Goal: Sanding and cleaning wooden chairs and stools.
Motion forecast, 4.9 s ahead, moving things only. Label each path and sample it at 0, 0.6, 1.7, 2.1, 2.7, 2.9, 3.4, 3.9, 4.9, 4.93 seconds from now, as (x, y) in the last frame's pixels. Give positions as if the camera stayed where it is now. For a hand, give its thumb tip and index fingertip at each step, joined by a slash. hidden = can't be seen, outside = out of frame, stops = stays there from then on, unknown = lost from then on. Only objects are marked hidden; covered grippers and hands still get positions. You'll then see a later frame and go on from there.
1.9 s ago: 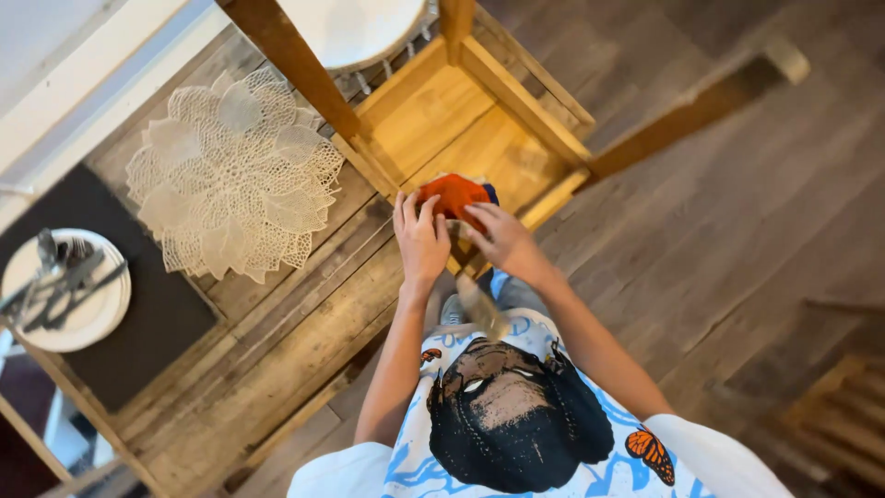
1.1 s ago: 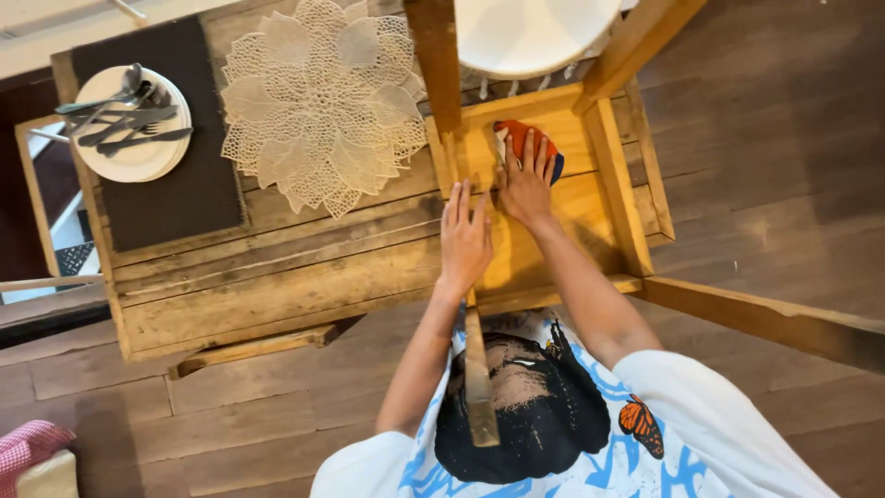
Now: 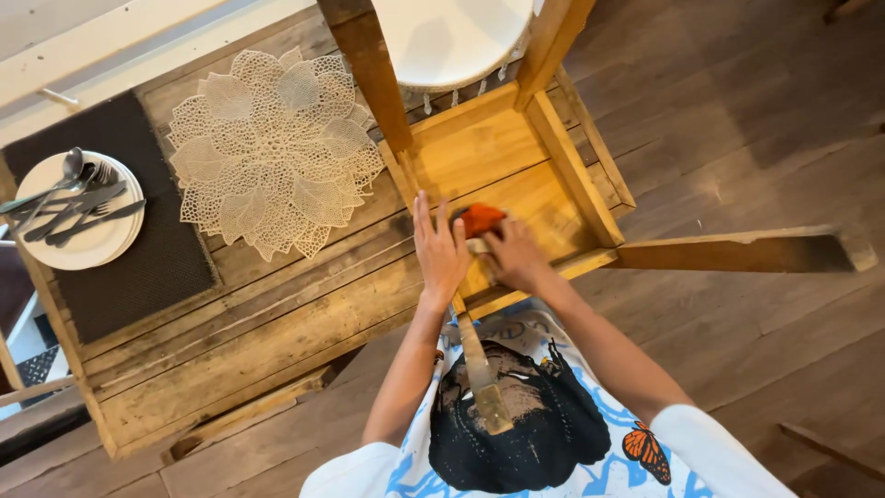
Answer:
orange, blue and beige cleaning cloth: (480, 224) (446, 164) (544, 148) (525, 127) (560, 205) (528, 225) (427, 195) (396, 173) (445, 281) (447, 280)
left hand: (463, 221)/(446, 197) (453, 216)/(435, 194) (507, 227)/(501, 197) (518, 243)/(510, 205) (515, 243)/(511, 203) (509, 232)/(508, 201) (411, 211)/(413, 202) (394, 193)/(382, 172) (434, 269)/(427, 263) (435, 268)/(430, 264)
right hand: (482, 259)/(484, 236) (447, 202)/(426, 171) (552, 177)/(554, 164) (525, 165)/(521, 130) (553, 233)/(556, 223) (530, 241)/(532, 234) (459, 201)/(435, 184) (404, 188)/(407, 156) (454, 279)/(445, 257) (456, 280)/(446, 258)

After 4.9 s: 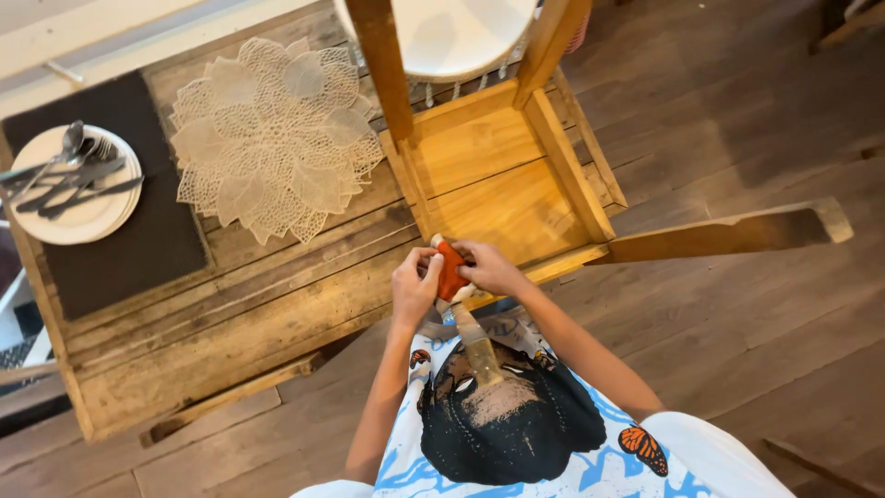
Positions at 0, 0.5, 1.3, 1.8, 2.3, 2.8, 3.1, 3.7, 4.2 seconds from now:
orange, blue and beige cleaning cloth: (451, 270) (489, 279) (632, 314) (688, 188) (602, 143) (562, 117) (597, 161) (569, 134) (559, 143)
left hand: (440, 256)/(435, 252) (461, 266)/(462, 256) (621, 320)/(610, 310) (607, 229)/(609, 222) (594, 146)/(577, 129) (580, 131)/(558, 125) (590, 155)/(576, 145) (593, 159)/(578, 147) (589, 165)/(577, 143)
right hand: (459, 270)/(449, 249) (498, 266)/(491, 254) (638, 304)/(636, 290) (707, 194)/(711, 177) (611, 136)/(611, 115) (564, 134)/(568, 100) (599, 175)/(597, 149) (581, 105)/(556, 103) (566, 147)/(553, 135)

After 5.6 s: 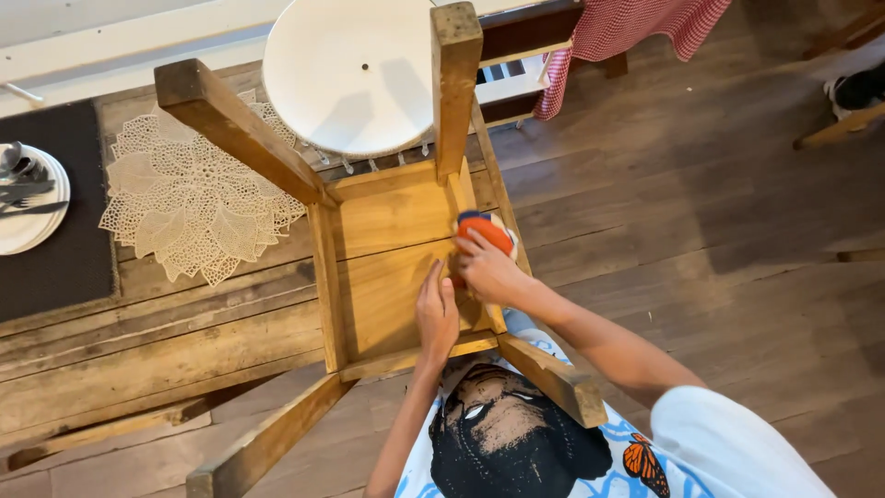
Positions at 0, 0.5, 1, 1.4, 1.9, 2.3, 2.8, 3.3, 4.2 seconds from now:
orange, blue and beige cleaning cloth: (484, 235) (503, 256) (520, 286) (513, 334) (479, 320) (459, 329) (543, 312) (522, 336) (484, 338)
left hand: (445, 279)/(440, 261) (458, 285)/(458, 268) (475, 357)/(450, 298) (512, 392)/(449, 350) (514, 360)/(451, 392) (519, 359)/(449, 375) (549, 359)/(481, 345) (498, 425)/(497, 362) (482, 381)/(467, 343)
right hand: (473, 286)/(465, 270) (519, 242)/(500, 234) (559, 272)/(530, 257) (557, 323)/(505, 296) (508, 286)/(464, 290) (489, 290)/(456, 292) (572, 323)/(563, 294) (502, 340)/(542, 319) (468, 351)/(474, 341)

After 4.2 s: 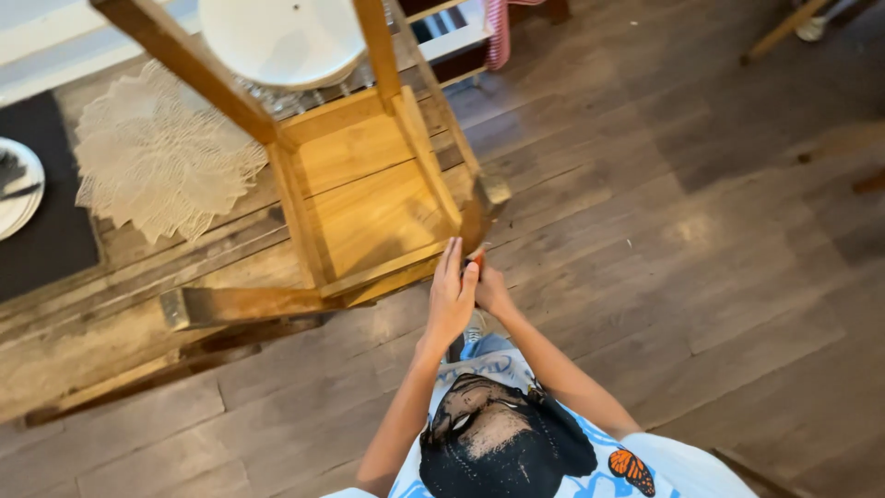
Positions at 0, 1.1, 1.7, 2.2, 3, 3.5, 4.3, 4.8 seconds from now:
orange, blue and beige cleaning cloth: (476, 259) (280, 283) (285, 290) (289, 295) (200, 312) (207, 329) (308, 330) (377, 310)
left hand: (472, 264)/(454, 238) (207, 334)/(197, 297) (213, 332)/(192, 297) (227, 326)/(183, 291) (240, 330)/(210, 319) (243, 336)/(238, 323) (315, 325)/(302, 306) (373, 311)/(360, 306)
right hand: (462, 272)/(467, 264) (277, 344)/(259, 303) (321, 272)/(304, 264) (312, 263)/(280, 261) (211, 271)/(220, 264) (202, 337)/(209, 267) (300, 309)/(304, 285) (392, 312)/(393, 283)

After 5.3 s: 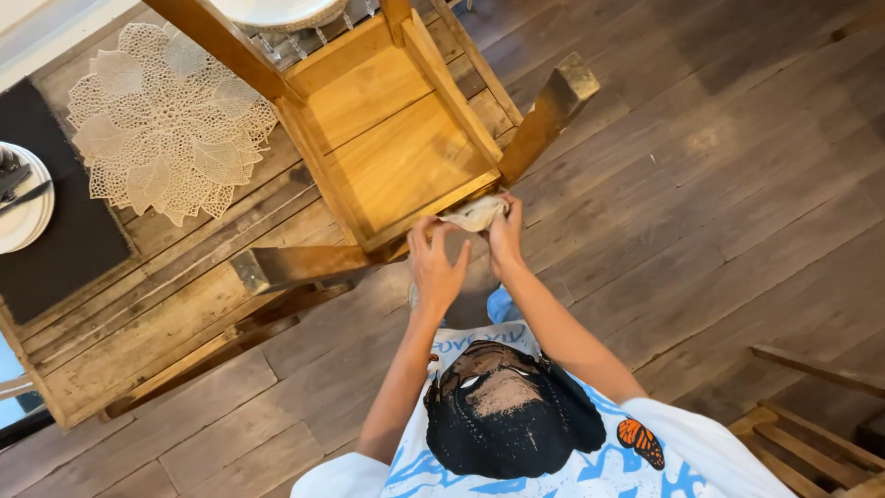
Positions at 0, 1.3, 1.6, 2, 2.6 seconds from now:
orange, blue and beige cleaning cloth: (476, 214) (460, 203) (435, 228) (499, 241) (637, 198)
left hand: (468, 245)/(453, 234) (416, 235)/(407, 206) (422, 239)/(411, 210) (485, 245)/(479, 216) (638, 191)/(627, 154)
right hand: (494, 207)/(496, 196) (466, 189)/(461, 189) (425, 228)/(410, 226) (510, 233)/(500, 226) (641, 192)/(624, 185)

